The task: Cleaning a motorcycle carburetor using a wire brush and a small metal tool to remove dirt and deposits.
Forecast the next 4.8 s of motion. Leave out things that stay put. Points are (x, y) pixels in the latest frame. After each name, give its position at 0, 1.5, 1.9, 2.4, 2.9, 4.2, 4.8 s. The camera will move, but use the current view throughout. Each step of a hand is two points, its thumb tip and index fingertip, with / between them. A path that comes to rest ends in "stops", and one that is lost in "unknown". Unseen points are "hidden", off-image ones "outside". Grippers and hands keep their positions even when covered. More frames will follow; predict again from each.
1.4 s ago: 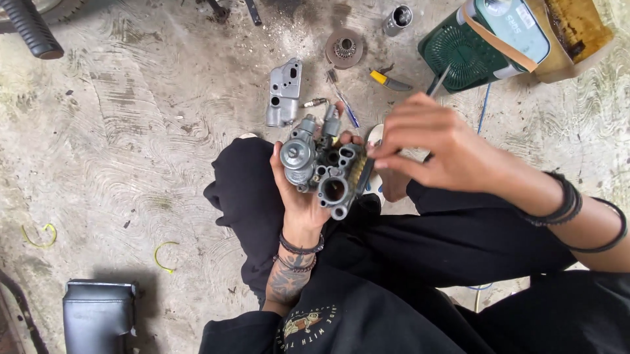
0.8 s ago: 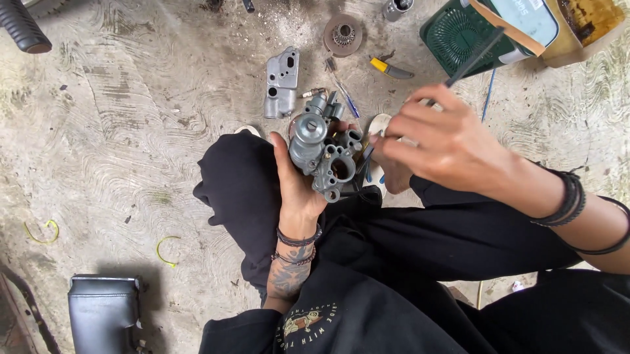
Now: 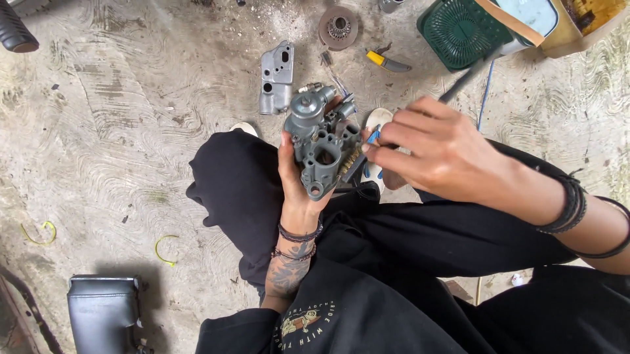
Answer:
grey metal carburetor: (320, 140) (311, 138) (315, 134) (308, 137) (309, 135) (361, 181) (327, 154)
black-handled wire brush: (413, 120) (403, 128) (391, 165) (408, 163) (426, 141) (401, 134) (380, 137)
left hand: (284, 131)/(324, 95) (277, 137)/(320, 96) (293, 139)/(329, 109) (285, 144)/(283, 106) (279, 130)/(297, 110) (277, 186)/(314, 94) (310, 197)/(304, 117)
right hand: (374, 144)/(380, 157) (362, 150)/(373, 148) (355, 185)/(358, 181) (373, 180)/(367, 169) (382, 159)/(382, 155) (376, 145)/(350, 157) (334, 118)/(363, 142)

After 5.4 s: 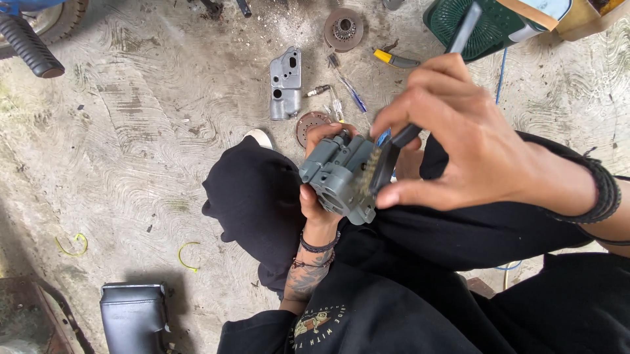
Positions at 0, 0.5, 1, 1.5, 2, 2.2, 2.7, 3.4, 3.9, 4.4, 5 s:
grey metal carburetor: (340, 177) (343, 189) (334, 184) (336, 194) (335, 189) (333, 191) (333, 194) (338, 185) (338, 195) (341, 191) (375, 213)
black-handled wire brush: (418, 116) (423, 130) (451, 116) (459, 125) (451, 127) (453, 123) (441, 127) (476, 143) (477, 136) (463, 140) (442, 146)
left hand: (306, 189)/(337, 132) (322, 211)/(349, 151) (357, 215)/(309, 168) (365, 220)/(316, 195) (367, 216)/(314, 201) (365, 224)/(308, 202) (352, 230)/(308, 209) (324, 208)/(323, 200) (369, 221)/(315, 211) (370, 218)/(319, 196) (386, 254)/(373, 207)
right hand: (380, 209)/(381, 131) (368, 226)/(395, 180) (386, 208)/(423, 159) (386, 221)/(428, 186) (381, 222)/(422, 193) (383, 207)/(428, 178) (381, 211)/(416, 169) (377, 223)/(425, 214) (386, 212)/(442, 185) (380, 227)/(437, 208) (396, 258)/(424, 227)

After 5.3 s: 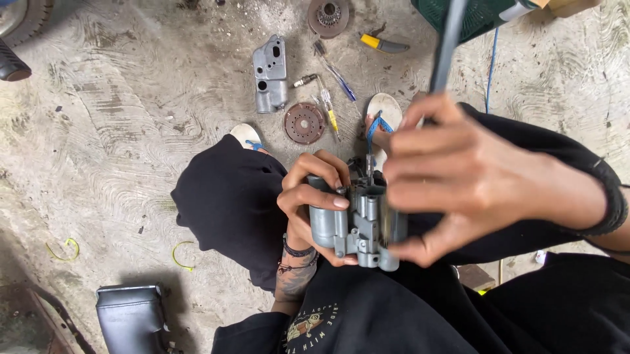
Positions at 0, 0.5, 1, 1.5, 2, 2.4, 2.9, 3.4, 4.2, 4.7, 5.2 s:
grey metal carburetor: (356, 218) (348, 225) (344, 219) (306, 197) (308, 183) (308, 181) (309, 176) (323, 158) (300, 138) (301, 149) (296, 156)
black-handled wire brush: (425, 133) (438, 130) (440, 166) (405, 135) (399, 164) (430, 152) (440, 134) (419, 144) (400, 190) (374, 199) (361, 207)
left hand: (357, 259)/(343, 204) (347, 264)/(342, 203) (350, 253)/(330, 200) (280, 230)/(299, 165) (265, 179)/(311, 147) (266, 177)/(310, 140) (266, 170)/(304, 132) (290, 163)/(312, 129) (259, 143)/(296, 114) (256, 147)/(291, 121) (251, 159)/(293, 128)
right hand: (386, 252)/(415, 209) (379, 245)/(416, 193) (367, 244)/(411, 199) (369, 189)/(379, 152) (351, 203)/(357, 185) (375, 180)/(390, 170) (381, 159)/(401, 148) (376, 178)/(382, 160) (401, 197)/(396, 186) (356, 196)/(351, 188) (364, 212)/(343, 190)

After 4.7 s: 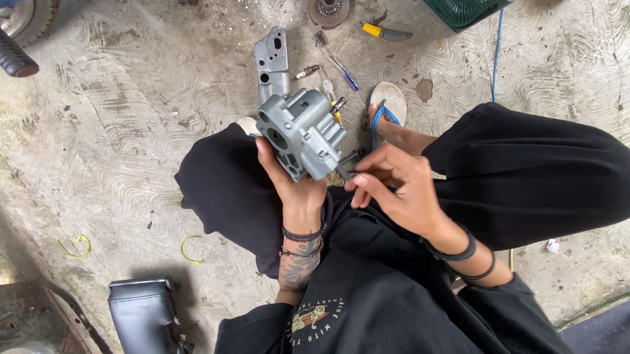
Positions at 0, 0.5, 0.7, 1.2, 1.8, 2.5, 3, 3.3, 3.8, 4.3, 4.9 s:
grey metal carburetor: (300, 134) (295, 138) (299, 141) (308, 140) (298, 141) (282, 138) (283, 134) (298, 137) (292, 141) (261, 130) (283, 136)
black-handled wire brush: (374, 179) (361, 188) (362, 192) (369, 180) (364, 172) (356, 175) (344, 185) (345, 186) (342, 184) (347, 178) (343, 174)
left hand: (255, 131)/(290, 106) (249, 140)/(291, 110) (247, 142)/(289, 105) (258, 134)/(295, 103) (265, 151)/(284, 107) (246, 154)/(264, 114) (250, 153)/(256, 110) (277, 159)/(269, 117) (275, 164)/(265, 123) (233, 117)/(266, 99) (250, 147)/(259, 111)
right hand: (356, 177)/(350, 169) (364, 193)/(343, 172) (363, 196)/(353, 182) (363, 185)/(353, 173) (353, 171)/(346, 166) (349, 174)/(339, 170) (356, 184)/(344, 199) (355, 180)/(346, 196) (348, 178)/(337, 190) (360, 176)/(351, 195) (343, 161)/(346, 191)

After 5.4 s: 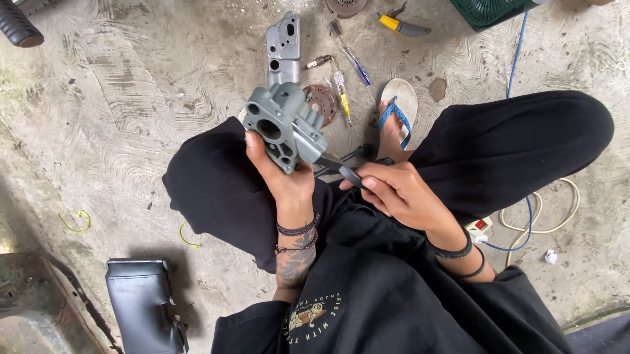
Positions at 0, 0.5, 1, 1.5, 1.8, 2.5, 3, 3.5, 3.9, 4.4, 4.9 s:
grey metal carburetor: (283, 126) (291, 127) (290, 159) (320, 173) (319, 180) (266, 110) (298, 118) (312, 122) (312, 117) (348, 141) (352, 217)
black-handled wire brush: (354, 179) (361, 169) (413, 153) (403, 154) (388, 153) (464, 78) (408, 65) (329, 136) (344, 122) (411, 128) (414, 185)
left hand: (244, 130)/(271, 104) (248, 134)/(274, 108) (275, 145)/(320, 118) (280, 138)/(338, 133) (278, 143)/(340, 155) (224, 116)/(264, 88) (291, 105)/(301, 121) (297, 113)/(317, 124) (296, 116)/(293, 107) (316, 191)/(294, 133) (369, 272)/(309, 174)
right hand: (362, 170)/(362, 199) (363, 163)/(361, 183) (401, 152)/(397, 145) (408, 140)/(403, 140) (391, 149)/(382, 146) (462, 91)/(469, 72) (409, 80)/(414, 66) (315, 151)/(322, 103) (325, 157)/(331, 91) (402, 152)/(365, 119) (427, 234)/(353, 163)

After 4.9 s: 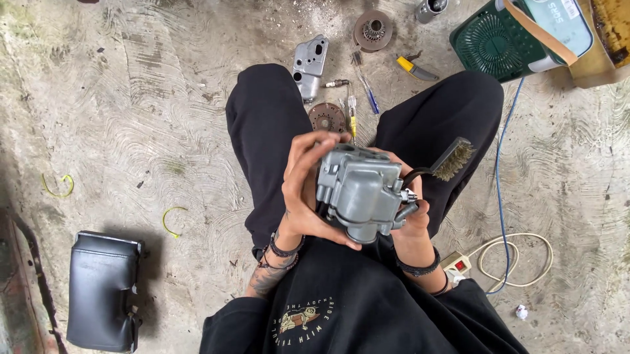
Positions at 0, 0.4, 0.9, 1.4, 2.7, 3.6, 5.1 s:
grey metal carburetor: (362, 193) (360, 206) (369, 212) (380, 221) (339, 217) (334, 220) (341, 227)
black-handled wire brush: (423, 172) (418, 192) (424, 182) (431, 183) (371, 182) (434, 244) (452, 263)
left hand: (369, 248)/(334, 139) (364, 264)/(331, 163) (390, 273)/(354, 179) (397, 277)/(381, 204) (330, 261)/(337, 212) (330, 255)/(335, 220) (340, 261)/(347, 228)
right hand: (431, 216)/(369, 149) (435, 259)/(366, 148) (419, 259)/(353, 160) (410, 218)/(343, 164) (406, 195)/(354, 226) (359, 232)/(376, 188) (371, 240)/(383, 213)

